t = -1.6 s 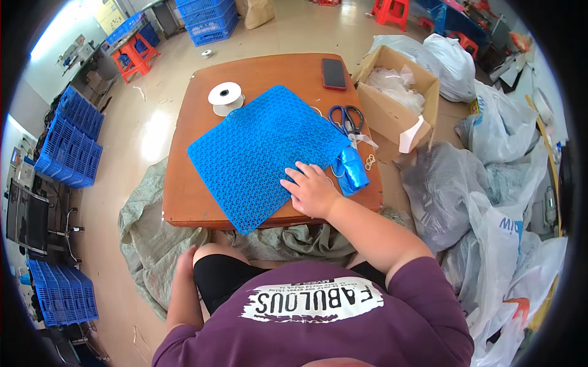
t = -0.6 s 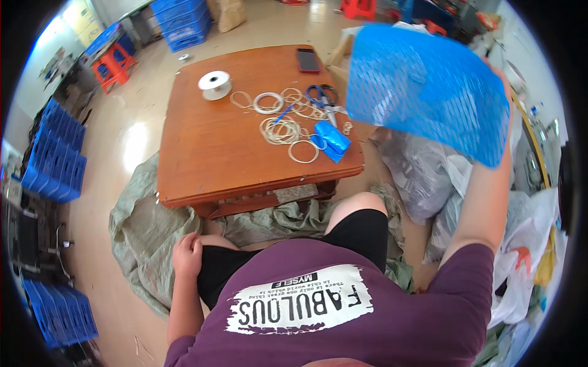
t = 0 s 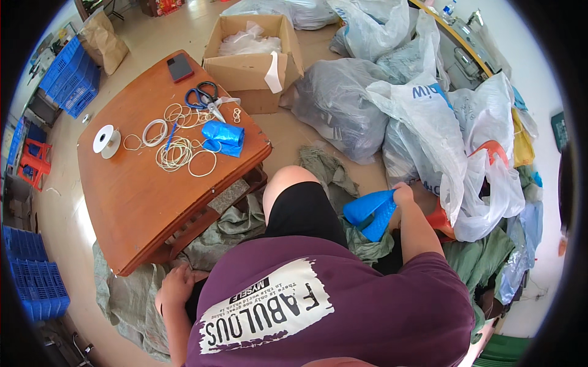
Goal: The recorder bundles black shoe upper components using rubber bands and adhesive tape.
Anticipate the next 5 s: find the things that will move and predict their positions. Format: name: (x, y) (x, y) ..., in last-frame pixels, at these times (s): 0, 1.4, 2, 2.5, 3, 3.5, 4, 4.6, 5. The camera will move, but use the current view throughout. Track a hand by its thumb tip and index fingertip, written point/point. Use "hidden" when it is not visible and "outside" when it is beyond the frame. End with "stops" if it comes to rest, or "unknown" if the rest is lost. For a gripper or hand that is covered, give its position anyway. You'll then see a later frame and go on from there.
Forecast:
blue perforated sheet: (370, 213) hidden (336, 203) hidden hidden hidden hidden hidden hidden
shiny blue foil roll: (223, 139) (229, 131) (193, 80) (181, 89) (165, 101) stops
green woven sack: (133, 307) (133, 307) (133, 307) (133, 307) (133, 307) (133, 307) (142, 306) (151, 309) (145, 308)
left hand: (191, 276)/(186, 266) (193, 283)/(189, 275) (197, 274)/(193, 267) (193, 264)/(192, 260) (167, 262)/(162, 257) (178, 330)/(154, 320) (216, 321)/(217, 321) (190, 342)/(185, 342) (173, 319)/(171, 326)
right hand: (398, 191)/(393, 189) (242, 133)/(241, 112) (206, 80)/(198, 63) (186, 88)/(189, 75) (168, 183)/(153, 177) (176, 220)/(154, 216) stops

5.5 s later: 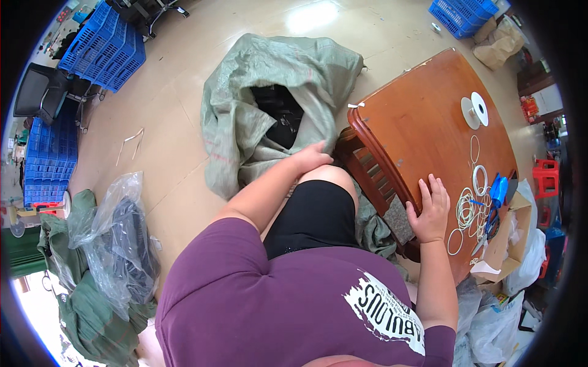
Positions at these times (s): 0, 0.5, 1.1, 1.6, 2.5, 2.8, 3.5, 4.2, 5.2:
thick stack of black shoe uppers: hidden hidden (270, 126) (270, 126) (270, 126) (270, 126) (273, 130) (277, 123) (246, 111)
white rubber band: hidden hidden hidden (266, 136) (266, 136) (266, 136) (266, 137) (267, 135) (254, 125)
left hand: (332, 160)/(328, 147) (264, 137)/(260, 129) (243, 159)/(237, 158) (323, 169)/(326, 160) (303, 193)/(302, 193) (298, 167)/(303, 179) (278, 175)/(271, 156) (278, 171)/(277, 164) (234, 139)/(216, 114)

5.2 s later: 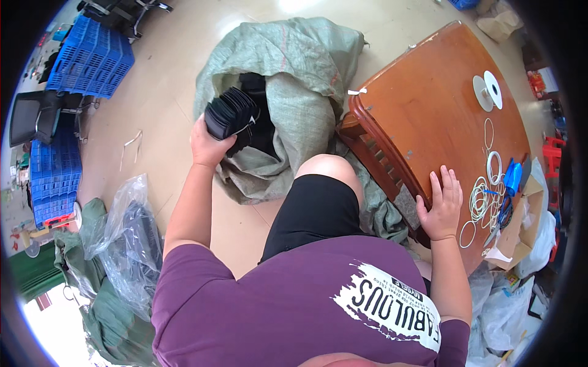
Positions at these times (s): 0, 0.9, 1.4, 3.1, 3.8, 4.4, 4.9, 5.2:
thick stack of black shoe uppers: (232, 114) (457, 283) (465, 249) (450, 226) (456, 223) (454, 222) (448, 202) (454, 222)
white rubber band: hidden (421, 246) (416, 245) (416, 219) (406, 204) (394, 203) (381, 218) hidden
white rubber band: (246, 124) (451, 222) (450, 211) (450, 165) (442, 145) (431, 132) (423, 117) (434, 128)
thin gray separator sheet: hidden (435, 198) (450, 198) hidden hidden hidden hidden hidden
left hand: (230, 137)/(208, 113) (403, 173)/(427, 180) (416, 163)/(436, 178) (416, 172)/(431, 180) (402, 155)/(428, 168) (394, 144)/(423, 152) (401, 129)/(429, 142) (404, 139)/(434, 156)
right hand: (424, 198)/(434, 173) (456, 255)/(461, 231) (408, 246)/(446, 218) (442, 226)/(436, 207) (421, 226)/(433, 222) (393, 238)/(401, 244) (373, 244)/(369, 229) (381, 253)/(387, 227)

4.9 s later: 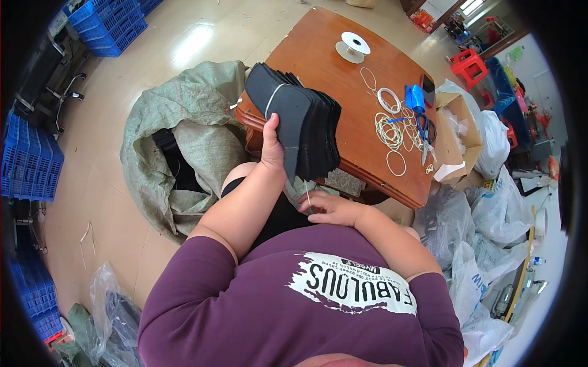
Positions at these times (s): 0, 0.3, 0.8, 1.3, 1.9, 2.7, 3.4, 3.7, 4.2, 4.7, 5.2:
thick stack of black shoe uppers: (299, 119) (308, 127) (319, 128) (353, 134) (362, 143) (365, 174) (408, 136) (365, 127) (367, 130) (378, 94) (368, 107)
white rubber band: (277, 90) (290, 93) (311, 112) (349, 121) (365, 135) (357, 153) (285, 92) (307, 77) (303, 82) stops
thin gray separator sheet: hidden hidden hidden hidden hidden hidden hidden (375, 115) (377, 119) (384, 83) (372, 98)
left hand: (273, 111)/(307, 110) (279, 116)/(316, 118) (309, 133)/(332, 131) (329, 154)/(322, 129) (324, 147)/(319, 142) (314, 154)/(306, 144) (297, 70)/(293, 69) (292, 87)/(289, 87) (305, 125)/(300, 104) (311, 147)/(323, 133) (314, 146)/(327, 134)
right hand: (313, 217)/(302, 208) (321, 218)/(314, 196) (323, 159)/(367, 125) (375, 145)/(354, 139) (391, 161)/(363, 153) (395, 203)/(383, 160) (405, 169)/(442, 133) (371, 161)/(364, 140) (377, 162)/(372, 145) (388, 119)/(372, 102) (374, 137)/(382, 108)

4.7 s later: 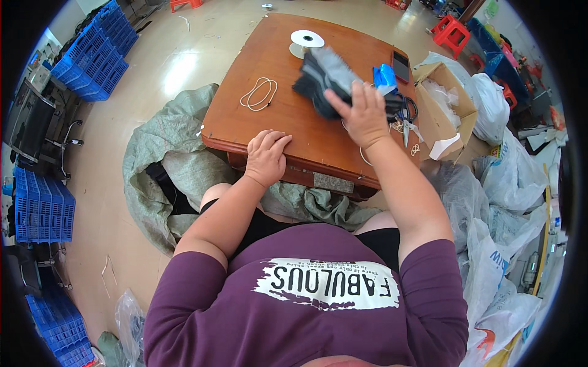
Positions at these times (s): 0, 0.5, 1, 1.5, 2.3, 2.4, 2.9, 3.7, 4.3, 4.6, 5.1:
thick stack of black shoe uppers: (335, 85) (327, 101) (335, 104) (334, 105) (324, 98) (322, 101) (326, 109) (323, 105) (329, 110) (333, 122) (343, 126)
thin gray separator sheet: (338, 72) (328, 91) (337, 95) (335, 98) (318, 93) (314, 90) (164, 146) hidden hidden hidden hidden
thin stack of black shoe uppers: hidden hidden hidden hidden hidden hidden hidden (339, 89) (345, 90) (347, 90) (352, 90)
left hand: (281, 154)/(290, 138) (284, 153)/(293, 138) (288, 147)/(295, 135) (280, 150)/(289, 139) (354, 132)/(351, 127) (347, 117)/(344, 117) (141, 133)/(144, 138) (353, 123)/(354, 107) (355, 119)/(358, 110) (343, 106)/(345, 92) (352, 118)/(360, 105)
right hand: (351, 109)/(328, 95) (341, 130)/(340, 99) (375, 126)/(377, 109) (371, 136)/(392, 114) (362, 138)/(367, 129) (360, 137)/(365, 129) (364, 131)/(369, 124) (369, 125)/(367, 120) (370, 128)/(369, 119) (374, 127)/(371, 120) (390, 125)/(369, 113)

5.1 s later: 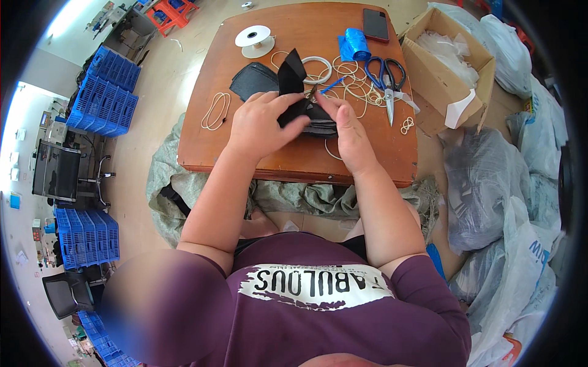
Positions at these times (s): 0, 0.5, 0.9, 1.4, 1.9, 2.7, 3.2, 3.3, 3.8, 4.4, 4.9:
thick stack of black shoe uppers: (303, 119) (308, 118) (311, 123) (280, 109) (278, 110) (270, 100) (258, 97) (255, 100) (296, 118) (276, 107) (281, 107)
thin stack of black shoe uppers: (276, 83) (271, 79) (275, 81) (160, 95) (219, 134) (227, 132) stops
thin gray separator sheet: hidden hidden hidden (272, 101) (272, 101) (264, 93) (258, 96) (258, 99) (256, 81) (106, 138) hidden
left hand: (294, 113)/(301, 93) (292, 110)/(296, 88) (300, 111)/(300, 88) (142, 102)/(120, 102) (219, 166)/(227, 161) (316, 132)/(319, 122) (309, 126)/(308, 121) (319, 133)/(312, 127) (287, 103)/(289, 97) (80, 138)/(81, 137) (297, 216)/(304, 217)
right hand: (341, 106)/(320, 98) (327, 118)/(332, 96) (331, 114)/(324, 98) (317, 130)/(315, 114) (328, 126)/(330, 114) (327, 123)/(326, 123) (328, 125)/(327, 116) (332, 124)/(330, 114) (327, 126)/(327, 118) (320, 125)/(328, 118) (317, 128)/(330, 114)

